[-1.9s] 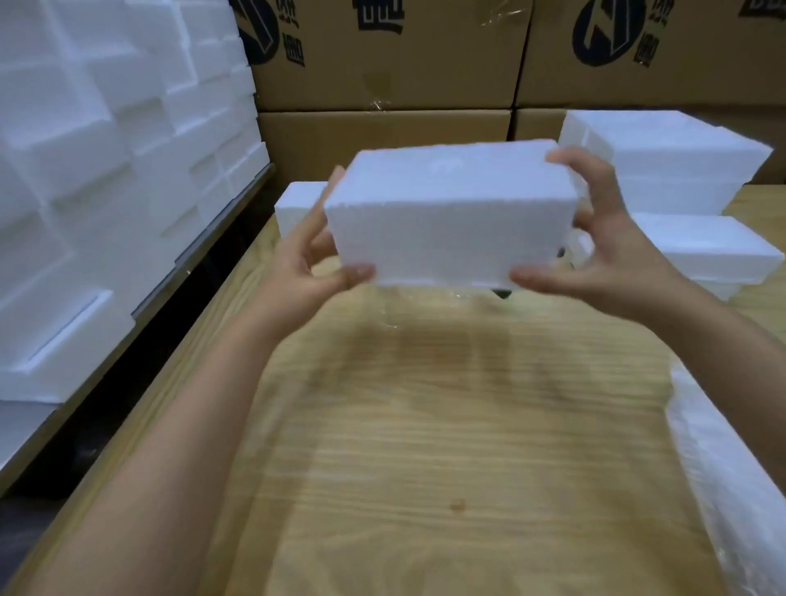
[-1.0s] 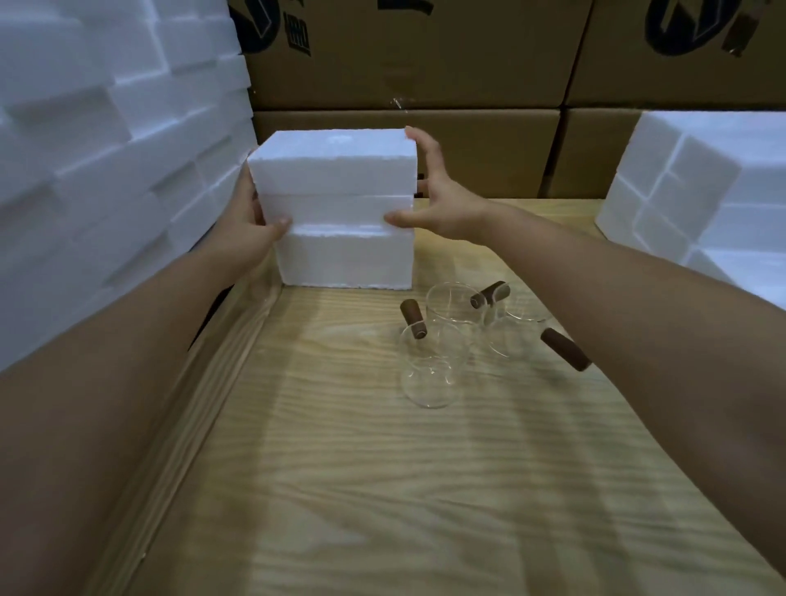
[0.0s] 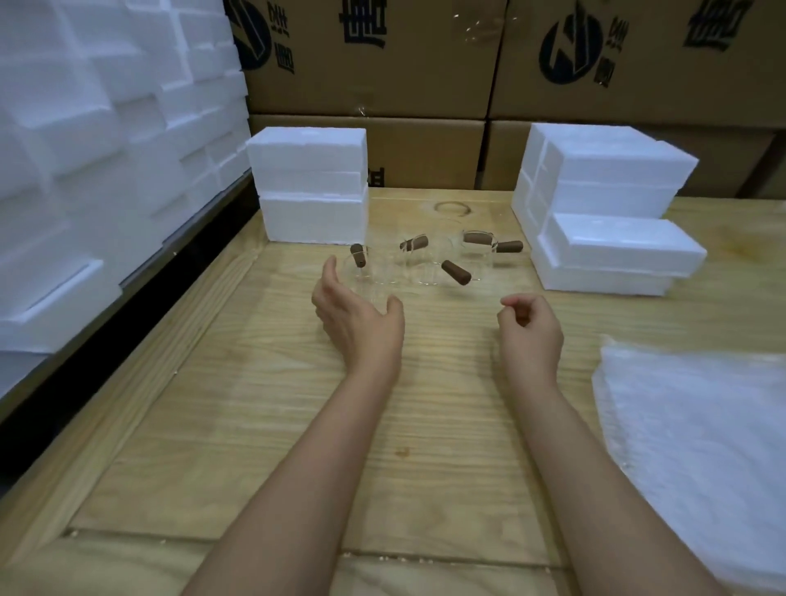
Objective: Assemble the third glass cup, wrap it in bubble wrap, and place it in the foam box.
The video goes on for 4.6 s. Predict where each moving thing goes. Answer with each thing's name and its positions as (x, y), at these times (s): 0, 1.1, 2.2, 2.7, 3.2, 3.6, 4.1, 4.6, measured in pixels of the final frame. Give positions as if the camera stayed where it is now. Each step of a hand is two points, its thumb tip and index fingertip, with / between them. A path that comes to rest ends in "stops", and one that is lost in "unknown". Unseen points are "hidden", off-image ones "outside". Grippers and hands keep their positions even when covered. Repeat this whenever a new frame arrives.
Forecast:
glass cup with wooden handle: (360, 270) (428, 302) (442, 317) (437, 309) (428, 305) (440, 316) (435, 306) (428, 293)
left hand: (392, 296)/(334, 259) (433, 328)/(426, 283) (443, 341)/(442, 285) (425, 331)/(430, 280) (442, 330)/(423, 273) (448, 337)/(438, 281) (430, 334)/(429, 279) (449, 314)/(422, 264)
right hand: (509, 312)/(501, 299) (476, 280)/(471, 281) (441, 279)/(476, 295) (406, 331)/(453, 292) (437, 313)/(445, 292) (447, 281)/(463, 305) (401, 327)/(456, 286) (476, 284)/(477, 270)

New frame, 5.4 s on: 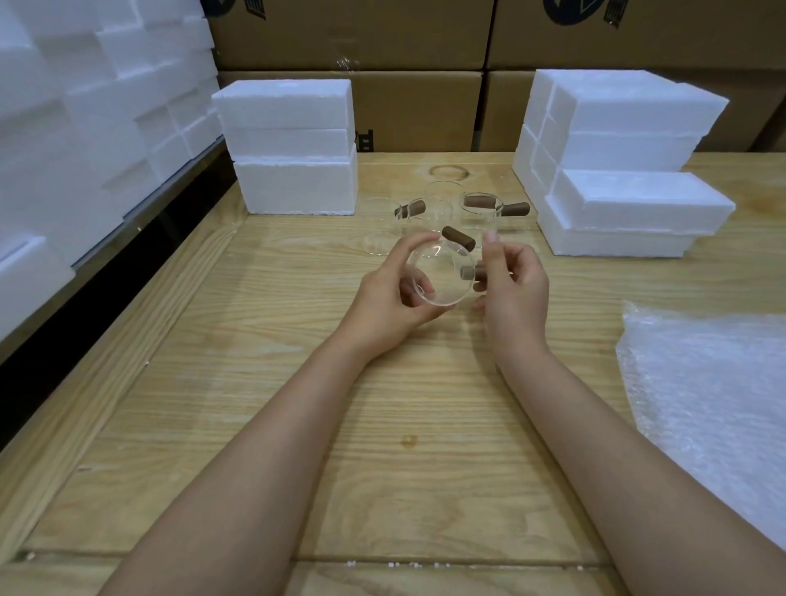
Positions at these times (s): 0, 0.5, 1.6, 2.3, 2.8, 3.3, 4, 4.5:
glass cup with wooden handle: (442, 272) (447, 279) (437, 264) (444, 271) (438, 272) (430, 261) (427, 253) (432, 243)
left hand: (455, 301)/(440, 233) (447, 309)/(448, 240) (456, 296)/(435, 227) (440, 307)/(440, 240) (463, 300)/(447, 234) (463, 293)/(426, 206) (395, 240)/(427, 254) (393, 232)/(426, 236)
right hand: (487, 231)/(483, 255) (433, 248)/(475, 252) (456, 240)/(453, 260) (401, 271)/(462, 259) (472, 237)/(465, 263) (500, 228)/(485, 252) (454, 239)/(496, 230) (425, 256)/(459, 249)

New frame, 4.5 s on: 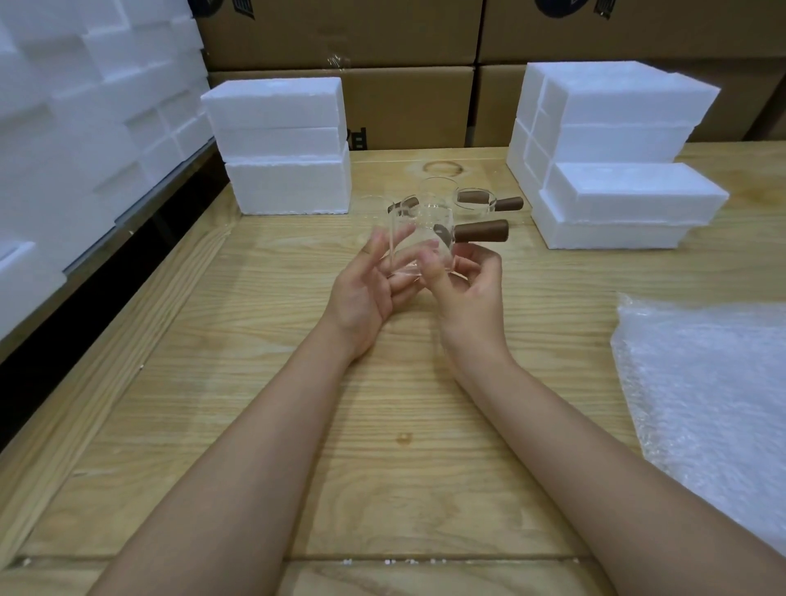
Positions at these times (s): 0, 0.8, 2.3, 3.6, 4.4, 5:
glass cup with wooden handle: (424, 240) (418, 243) (450, 234) (448, 238) (433, 247) (425, 261)
left hand: (385, 229)/(419, 233) (388, 232)/(425, 253) (426, 258)/(439, 241) (430, 274)/(432, 244) (439, 258)/(437, 243) (426, 259)/(428, 256)
right hand: (417, 253)/(451, 245) (391, 267)/(450, 252) (473, 227)/(446, 232) (473, 225)/(456, 238) (463, 233)/(418, 249) (514, 220)/(477, 235)

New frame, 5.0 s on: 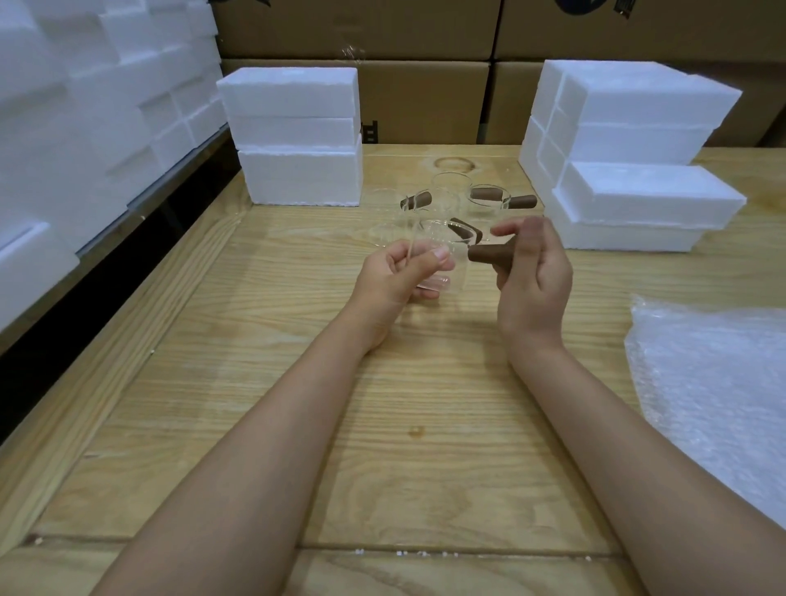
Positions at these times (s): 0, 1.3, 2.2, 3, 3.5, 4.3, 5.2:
glass cup with wooden handle: (441, 256) (435, 256) (440, 247) (427, 248) (426, 249) (438, 255) (432, 250)
left hand: (442, 253)/(442, 251) (417, 230)/(437, 236) (457, 277)/(422, 226) (429, 261)/(423, 232) (435, 261)/(423, 233) (428, 238)/(452, 247) (426, 256)/(422, 220)
right hand: (533, 216)/(495, 230) (442, 249)/(458, 239) (484, 229)/(491, 249) (483, 219)/(442, 229) (473, 228)/(446, 219) (452, 242)/(462, 196) (441, 253)/(454, 230)

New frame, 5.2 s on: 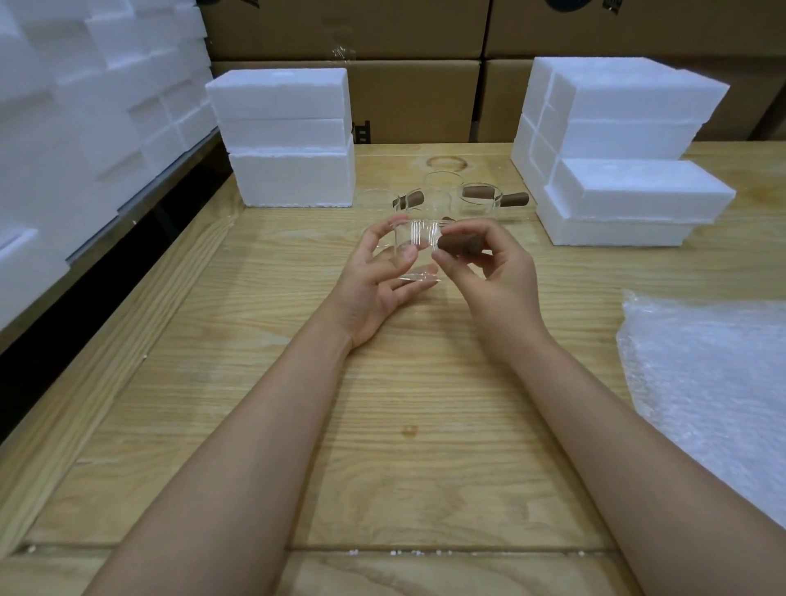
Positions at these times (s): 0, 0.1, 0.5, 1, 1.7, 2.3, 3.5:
glass cup with wooden handle: (422, 249) (419, 249) (429, 252) (430, 253) (449, 265) (451, 267) (447, 275)
left hand: (417, 256)/(413, 220) (420, 254)/(416, 222) (429, 230)/(433, 246) (456, 253)/(430, 236) (450, 316)/(441, 243) (456, 312)/(443, 237) (460, 306)/(438, 249)
right hand: (432, 253)/(444, 230) (437, 249)/(448, 230) (450, 235)/(461, 232) (488, 222)/(480, 230) (500, 255)/(490, 253) (503, 261)/(490, 259) (514, 241)/(497, 267)

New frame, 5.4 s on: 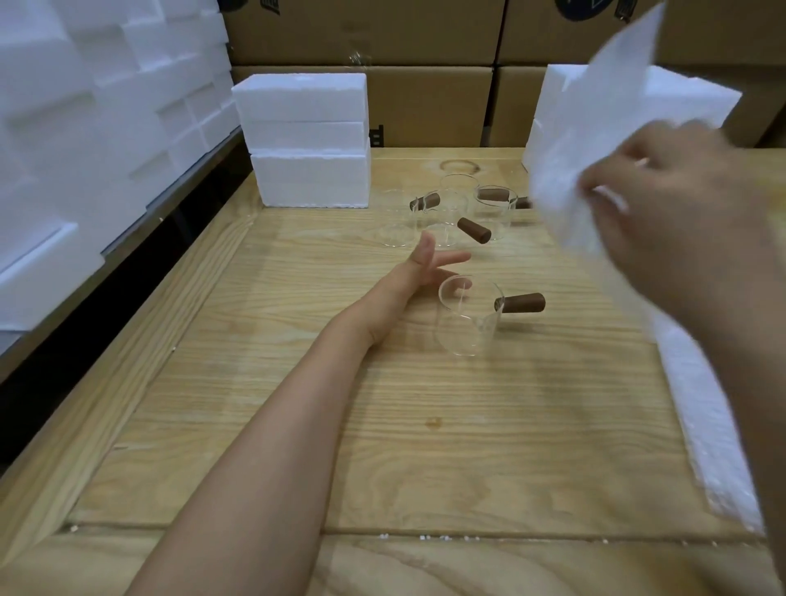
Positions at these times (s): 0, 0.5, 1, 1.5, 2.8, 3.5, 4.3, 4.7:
glass cup with wooden handle: (470, 315) (470, 315) (470, 315) (470, 315) (468, 317) (492, 257) (520, 242) (522, 248)
bubble wrap bag: (598, 154) (473, 244) (482, 230) (465, 233) (482, 239) (487, 241) (513, 250) (521, 261)
left hand: (431, 219)/(471, 257) (436, 265)/(444, 265) (439, 270)/(435, 246) (401, 222)/(395, 223) (415, 221)/(429, 241) (430, 230)/(419, 269) (436, 209)/(423, 181) (460, 273)/(426, 195)
right hand: (630, 170)/(617, 167) (549, 260)/(520, 259) (587, 225)/(572, 214) (534, 222)/(517, 205) (525, 305)/(518, 303) (566, 242)/(561, 241) (544, 241)/(560, 231) (549, 243)/(555, 237)

